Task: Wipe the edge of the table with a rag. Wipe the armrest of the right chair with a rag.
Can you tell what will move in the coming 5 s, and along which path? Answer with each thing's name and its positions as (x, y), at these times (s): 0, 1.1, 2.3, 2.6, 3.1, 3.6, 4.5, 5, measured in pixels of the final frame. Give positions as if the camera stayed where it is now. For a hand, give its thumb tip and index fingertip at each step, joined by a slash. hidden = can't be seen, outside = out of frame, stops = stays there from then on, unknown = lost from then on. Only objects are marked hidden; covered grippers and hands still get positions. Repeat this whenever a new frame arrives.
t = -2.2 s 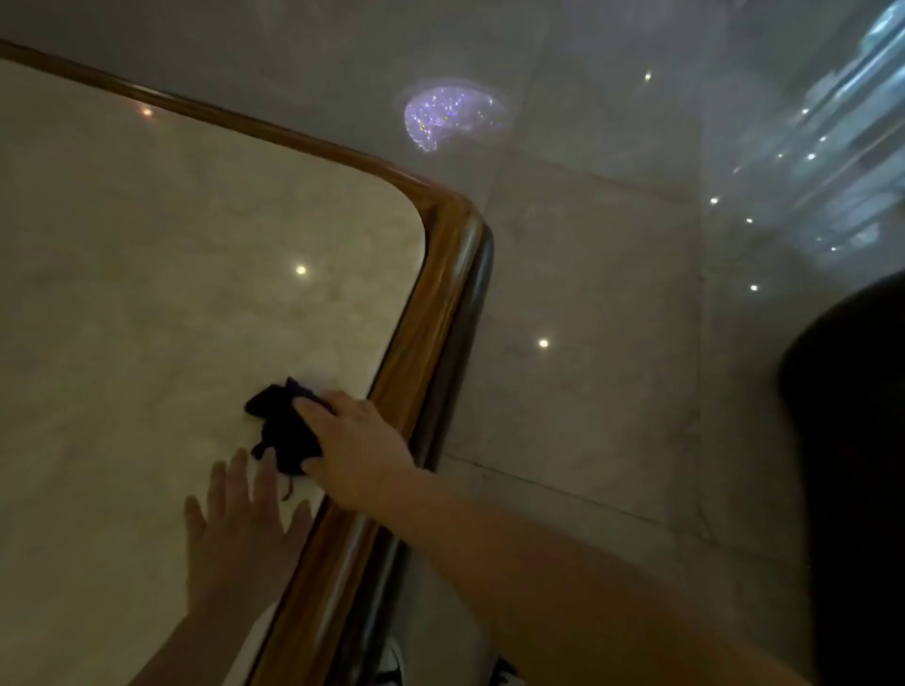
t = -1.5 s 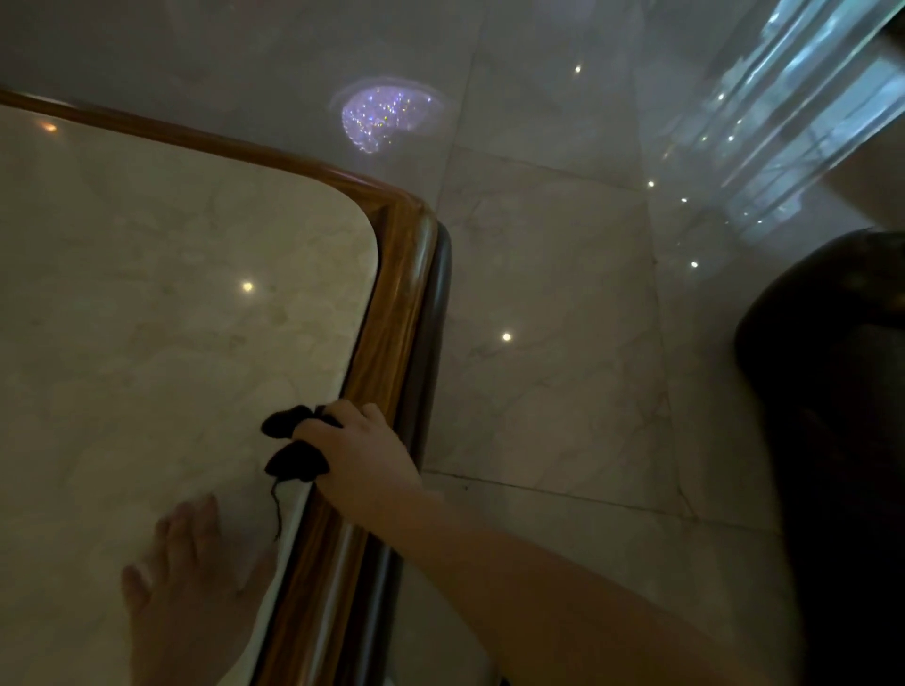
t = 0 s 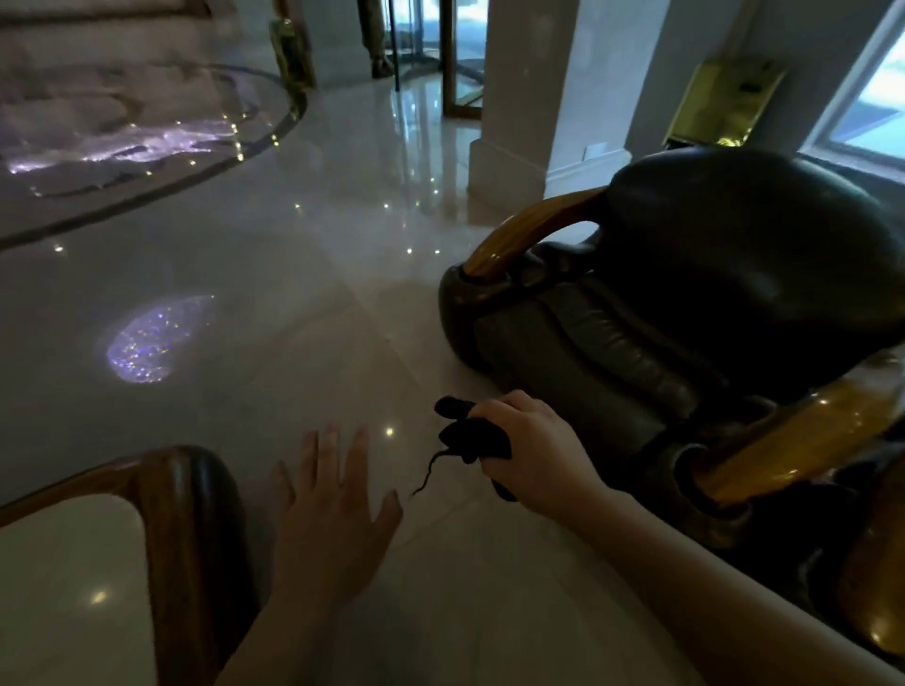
small dark rag: (477, 438) (888, 428) outside outside outside outside outside outside
left hand: (393, 497)/(358, 436) (790, 407)/(782, 355) (860, 437)/(849, 405) (852, 437)/(839, 407) (852, 436)/(839, 408) (849, 436)/(838, 408) (850, 421)/(835, 401) (855, 420)/(834, 402)
right hand: (479, 452)/(467, 417) (879, 446)/(890, 405) (899, 537)/outside outside outside outside outside outside

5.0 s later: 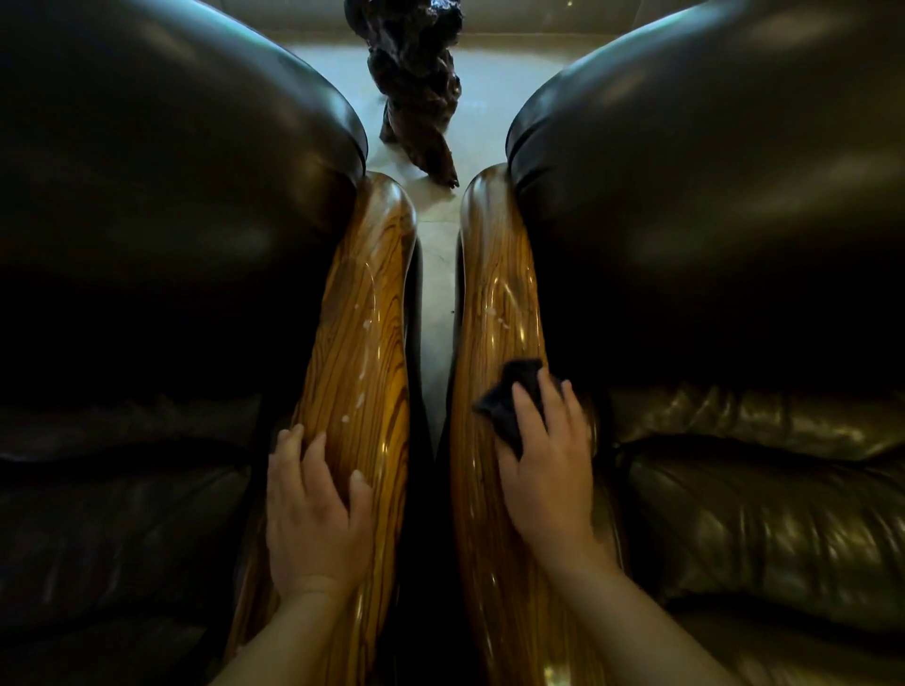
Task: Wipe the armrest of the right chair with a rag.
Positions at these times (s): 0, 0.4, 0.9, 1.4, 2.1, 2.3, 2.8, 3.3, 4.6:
small dark rag: (515, 402) (505, 390) (502, 362) (491, 402) (524, 365) (521, 381) (507, 306) (489, 295) (475, 360)
right hand: (501, 435)/(520, 386) (494, 420)/(507, 368) (490, 393)/(511, 343) (484, 444)/(482, 386) (508, 359)/(509, 337) (517, 359)/(525, 327) (493, 317)/(510, 283) (465, 316)/(484, 273) (464, 411)/(454, 382)

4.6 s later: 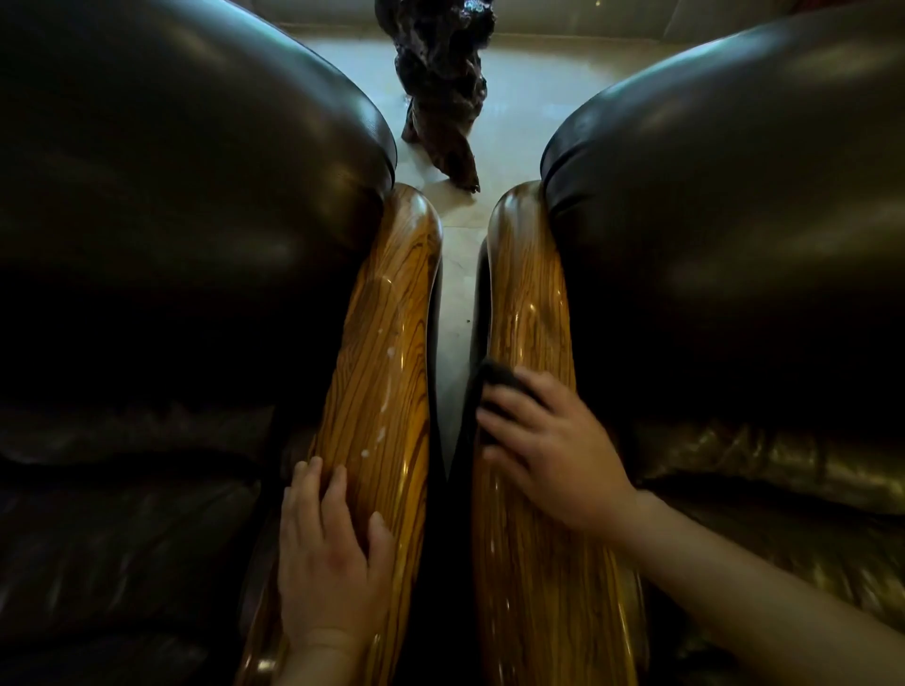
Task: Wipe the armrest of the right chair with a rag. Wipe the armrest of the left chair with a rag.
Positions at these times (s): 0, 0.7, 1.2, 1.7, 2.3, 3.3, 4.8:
small dark rag: (503, 396) (503, 334) (498, 439) (535, 398) (517, 453) (401, 452) (405, 363)
left hand: (371, 515)/(341, 474) (374, 515)/(343, 478) (372, 516)/(341, 475) (375, 512)/(342, 471) (356, 555)/(317, 494) (360, 564)/(342, 501) (375, 563)/(353, 503)
right hand: (490, 451)/(480, 416) (490, 371)/(486, 352) (481, 505)/(472, 474) (505, 438)/(509, 396) (505, 456)/(510, 420) (380, 475)/(408, 422) (391, 380)/(404, 342)

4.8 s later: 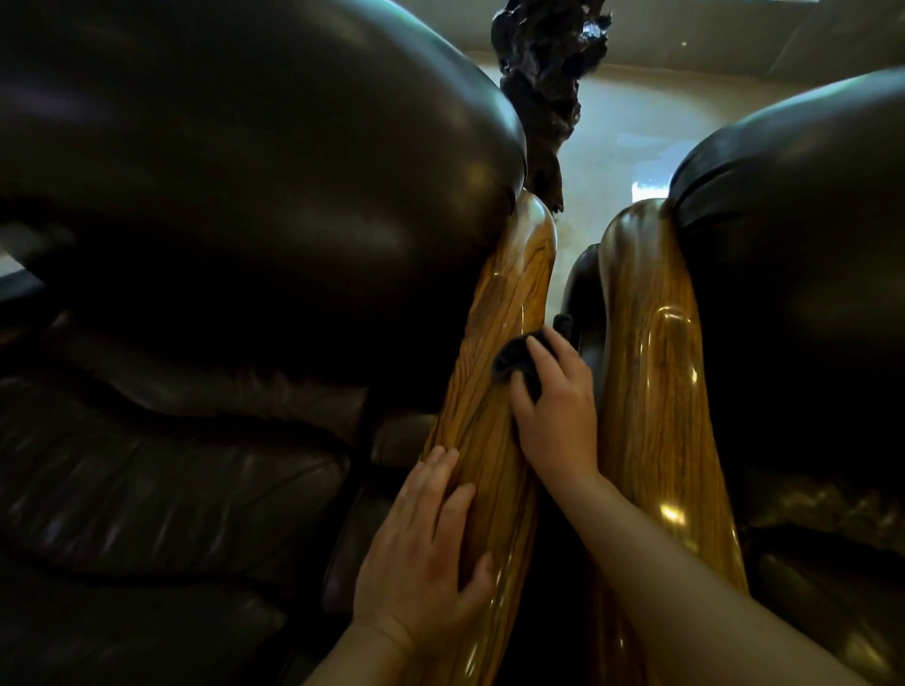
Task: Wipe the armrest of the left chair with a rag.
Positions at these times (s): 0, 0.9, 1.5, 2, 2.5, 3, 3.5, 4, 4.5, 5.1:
small dark rag: (532, 359) (504, 341) (475, 369) (499, 294) (465, 365) (447, 438) (442, 487) (432, 540) (439, 578) outside
left hand: (486, 556)/(467, 491) (492, 559)/(472, 491) (491, 561)/(473, 489) (489, 561)/(471, 491) (488, 556)/(477, 490) (462, 653)/(450, 576) outside/(394, 669) outside outside outside
right hand: (517, 374)/(532, 339) (492, 331)/(483, 319) (470, 379)/(461, 356) (480, 306)/(489, 276) (446, 391)/(437, 364) (436, 469)/(422, 436) (433, 520)/(433, 472) (419, 572)/(423, 518) (429, 608)/(429, 551) outside

